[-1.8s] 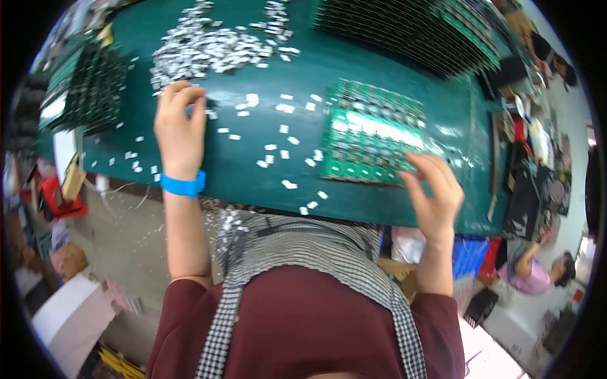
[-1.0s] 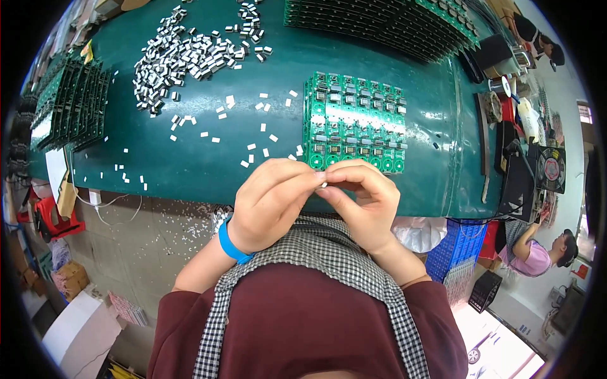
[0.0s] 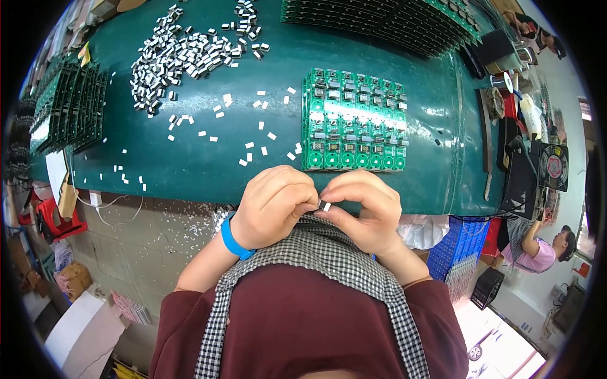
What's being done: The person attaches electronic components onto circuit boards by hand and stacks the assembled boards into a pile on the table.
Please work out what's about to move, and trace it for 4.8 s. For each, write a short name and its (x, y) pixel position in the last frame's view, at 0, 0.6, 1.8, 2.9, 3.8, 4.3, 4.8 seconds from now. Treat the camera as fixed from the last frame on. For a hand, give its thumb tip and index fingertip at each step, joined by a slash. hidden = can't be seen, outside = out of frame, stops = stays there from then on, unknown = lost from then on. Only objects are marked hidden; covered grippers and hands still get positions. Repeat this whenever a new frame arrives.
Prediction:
small black and white foam pad: (324, 206) (328, 201) (393, 143) hidden hidden hidden hidden
small black and white foam pad: hidden hidden (183, 120) (328, 199) (329, 220) (337, 207) (406, 155)
left hand: (317, 205)/(311, 196) (320, 202)/(322, 186) (182, 121)/(178, 105) (315, 198)/(317, 189) (320, 220)/(324, 213) (316, 210)/(324, 200) (315, 170)/(317, 124)
right hand: (318, 212)/(324, 196) (327, 204)/(334, 194) (399, 156)/(398, 147) (326, 204)/(335, 194) (325, 225)/(332, 212) (335, 210)/(343, 201) (414, 159)/(416, 151)

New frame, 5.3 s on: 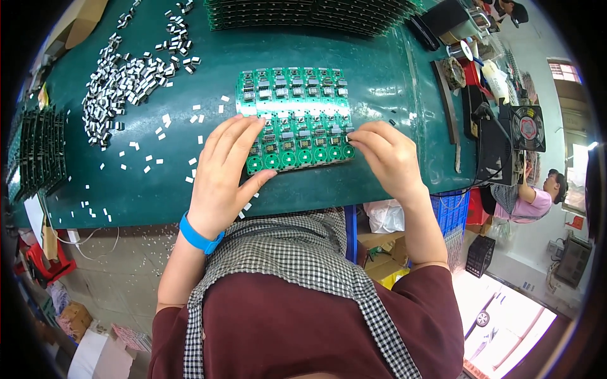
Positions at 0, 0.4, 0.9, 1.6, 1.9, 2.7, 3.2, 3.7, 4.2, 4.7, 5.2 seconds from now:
left hand: (263, 171)/(261, 120) (264, 168)/(275, 130) (263, 174)/(242, 112) (248, 144)/(237, 108) (248, 134)/(245, 113) unknown
right hand: (358, 144)/(357, 137) (356, 143)/(356, 138) (360, 125)/(353, 108) (344, 122)/(340, 110) (347, 117)/(342, 106) unknown

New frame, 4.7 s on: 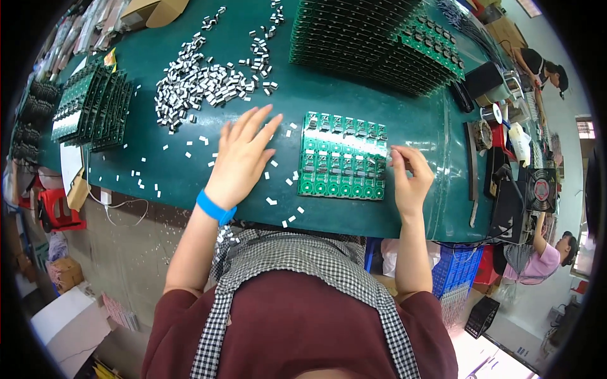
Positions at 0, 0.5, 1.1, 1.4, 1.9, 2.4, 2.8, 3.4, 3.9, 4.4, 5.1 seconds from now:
small black and white foam pad: hidden hidden hidden hidden hidden (316, 115) (322, 140) (323, 133) (327, 126) (315, 133) (315, 133)
left hand: (268, 150)/(277, 120) (275, 164)/(280, 143) (280, 95)/(284, 82) (278, 99)/(284, 93) (280, 104)/(291, 97) (308, 115)/(312, 98) (311, 138)/(312, 133) (311, 135)/(315, 126) (279, 90)/(274, 85) (267, 92)/(270, 90) (286, 99)/(290, 95)
right hand: (391, 155)/(390, 149) (382, 167)/(388, 151) (370, 158)/(376, 154) (348, 137)/(361, 138) (417, 164)/(419, 162) (317, 127)/(319, 109) (324, 143)/(329, 131) (327, 138)/(330, 128) (334, 130)/(335, 120) (322, 137)/(321, 131) (326, 141)/(320, 132)

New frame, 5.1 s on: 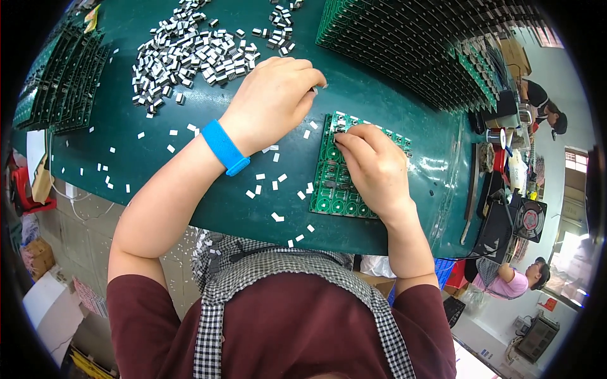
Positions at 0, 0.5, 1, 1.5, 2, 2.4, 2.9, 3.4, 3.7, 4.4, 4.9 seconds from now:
small black and white foam pad: (314, 89) (348, 127) (362, 128) (359, 140) (360, 160) (361, 146) (353, 141) (351, 142) (350, 141) hidden hidden
small black and white foam pad: hidden hidden hidden hidden hidden hidden hidden (312, 110) (318, 109) (362, 143) (362, 161)
left hand: (310, 90)/(315, 85) (339, 129)/(347, 113) (327, 127)/(335, 117) (341, 138)/(352, 130) (343, 156)/(350, 150) (339, 146)/(352, 136) (285, 102)/(284, 92) (306, 114)/(309, 105) (314, 116)/(320, 105) (349, 151)/(355, 137) (344, 156)/(351, 148)
right hand: (348, 149)/(344, 138) (347, 144)/(355, 125) (368, 129)/(355, 116) (354, 145)/(363, 132) (351, 163)/(363, 147) (360, 152)/(371, 142) (362, 149)/(362, 141) (358, 150)/(357, 144) (359, 152)/(358, 144) (357, 153)/(362, 139) (355, 162)/(366, 150)

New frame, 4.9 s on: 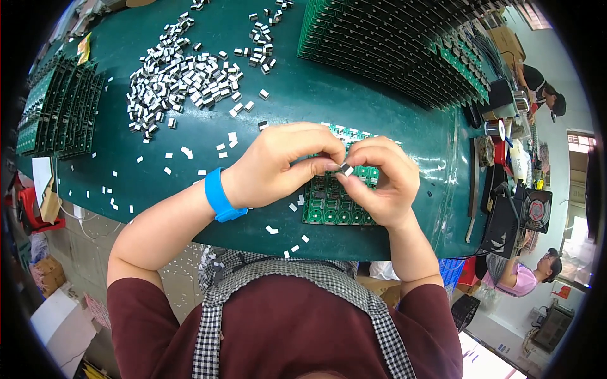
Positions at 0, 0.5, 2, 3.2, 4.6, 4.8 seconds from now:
small black and white foam pad: (346, 170) (344, 154) hidden hidden hidden hidden
small black and white foam pad: hidden hidden (334, 150) (347, 170) (373, 154) (373, 157)
left hand: (328, 166)/(334, 158) (323, 156)/(331, 147) (322, 153)/(341, 130) (333, 165)/(336, 154) (281, 131)/(278, 126) (300, 144)/(300, 129)
right hand: (340, 171)/(350, 159) (345, 160)/(351, 149) (344, 157)/(347, 137) (336, 175)/(345, 161) (379, 160)/(378, 148) (376, 166)/(377, 155)

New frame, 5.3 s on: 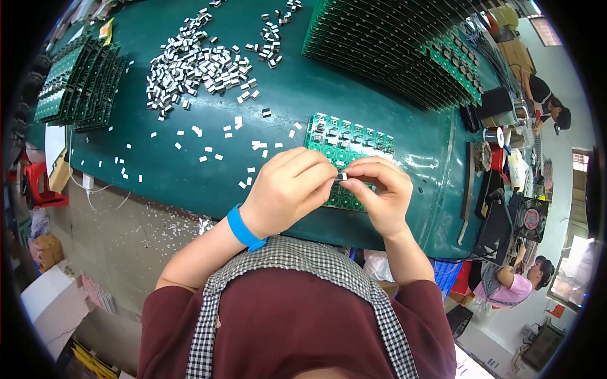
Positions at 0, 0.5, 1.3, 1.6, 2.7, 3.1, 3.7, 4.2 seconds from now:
small black and white foam pad: (341, 176) (360, 146) (355, 147) hidden hidden hidden hidden hidden
small black and white foam pad: hidden (264, 117) (281, 129) (317, 172) (327, 193) (327, 200) (332, 192) (375, 146)
left hand: (327, 180)/(329, 174) (259, 121)/(259, 112) (277, 135)/(280, 124) (311, 177)/(314, 165) (315, 195)/(314, 188) (319, 197)/(316, 191) (319, 192)/(325, 182) (259, 102)/(259, 91)
right hand: (343, 182)/(347, 170) (367, 151)/(367, 145) (361, 156)/(359, 149) (327, 183)/(331, 164) (323, 199)/(331, 187) (321, 204)/(330, 192) (333, 196)/(339, 186) (377, 153)/(378, 145)

